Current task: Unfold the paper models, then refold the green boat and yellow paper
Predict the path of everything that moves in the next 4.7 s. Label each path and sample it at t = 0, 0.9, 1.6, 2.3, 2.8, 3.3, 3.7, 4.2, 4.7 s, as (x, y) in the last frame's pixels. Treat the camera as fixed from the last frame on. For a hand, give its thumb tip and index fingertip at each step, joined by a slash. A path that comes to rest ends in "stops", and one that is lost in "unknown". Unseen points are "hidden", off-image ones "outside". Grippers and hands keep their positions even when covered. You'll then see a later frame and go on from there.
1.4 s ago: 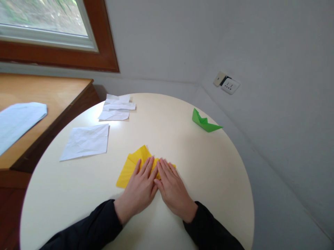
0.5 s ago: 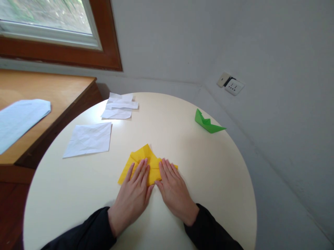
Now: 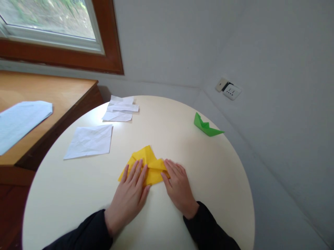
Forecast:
yellow folded paper: (147, 166) (150, 155) (135, 157) (155, 150) (156, 158) (152, 167) (151, 166) (148, 163) (147, 158)
left hand: (149, 185)/(148, 167) (149, 198)/(157, 201) (153, 172)/(155, 164) (146, 164)/(147, 154) (137, 159)/(140, 149) (136, 162)/(140, 155) (142, 174)/(145, 178) (142, 178)/(145, 174) (144, 172)/(143, 170)
right hand: (163, 173)/(161, 162) (172, 162)/(167, 160) (154, 176)/(150, 162) (148, 183)/(139, 177) (176, 166)/(185, 154) (167, 176)/(160, 175) (165, 175)/(158, 176) (159, 175)/(158, 172) (158, 163)/(155, 159)

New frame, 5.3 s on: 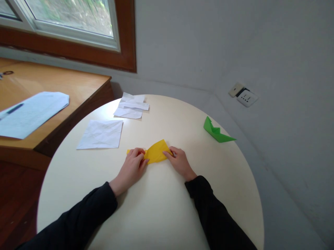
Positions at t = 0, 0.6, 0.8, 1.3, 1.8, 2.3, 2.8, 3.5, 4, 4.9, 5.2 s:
left hand: (147, 159)/(146, 164) (148, 159)/(146, 163) (148, 159)/(146, 163) (148, 160)/(145, 164) (146, 161)/(157, 156) (145, 165)/(159, 160) (146, 164)/(159, 159) (139, 161)/(149, 151) (141, 164)/(150, 150) (146, 160)/(150, 161) (144, 155)/(145, 158)
right hand: (164, 151)/(171, 158) (164, 151)/(167, 155) (164, 151)/(167, 155) (163, 151)/(166, 155) (164, 152)/(167, 155) (164, 152)/(166, 146) (176, 158)/(168, 150) (159, 168)/(155, 157) (152, 165)/(148, 159) (152, 163)/(150, 160) (153, 157)/(153, 161)

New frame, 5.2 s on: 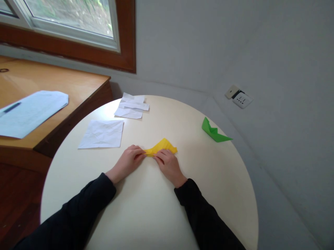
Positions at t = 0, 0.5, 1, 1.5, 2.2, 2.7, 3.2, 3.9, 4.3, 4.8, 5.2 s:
left hand: (145, 154)/(146, 157) (144, 151)/(141, 156) (144, 153)/(141, 156) (143, 153)/(141, 157) (143, 152)/(142, 155) (143, 152)/(141, 155) (144, 151)/(141, 154) (144, 160)/(154, 156) (152, 167)/(153, 154) stops
right hand: (154, 156)/(154, 160) (154, 153)/(157, 158) (158, 158)/(155, 154) (160, 160)/(155, 154) (160, 156)/(156, 152) (157, 156)/(155, 154) (157, 154)/(156, 155) (157, 154)/(156, 154) (158, 152)/(157, 153) (152, 165)/(150, 154) (152, 165)/(151, 154)

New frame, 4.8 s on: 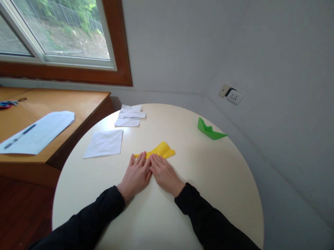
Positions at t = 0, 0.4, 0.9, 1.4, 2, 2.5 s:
yellow folded paper: (159, 151) (159, 151) (158, 151) (161, 150) (163, 153) (166, 153)
left hand: (149, 169)/(151, 158) (149, 168)/(151, 157) (135, 155)/(136, 147) (147, 162)/(148, 149) (153, 164)/(156, 162) (157, 164)/(157, 160)
right hand: (150, 168)/(148, 157) (150, 168)/(149, 157) (162, 172)/(155, 164) (169, 173)/(161, 168) (169, 175)/(157, 165) (167, 175)/(157, 170)

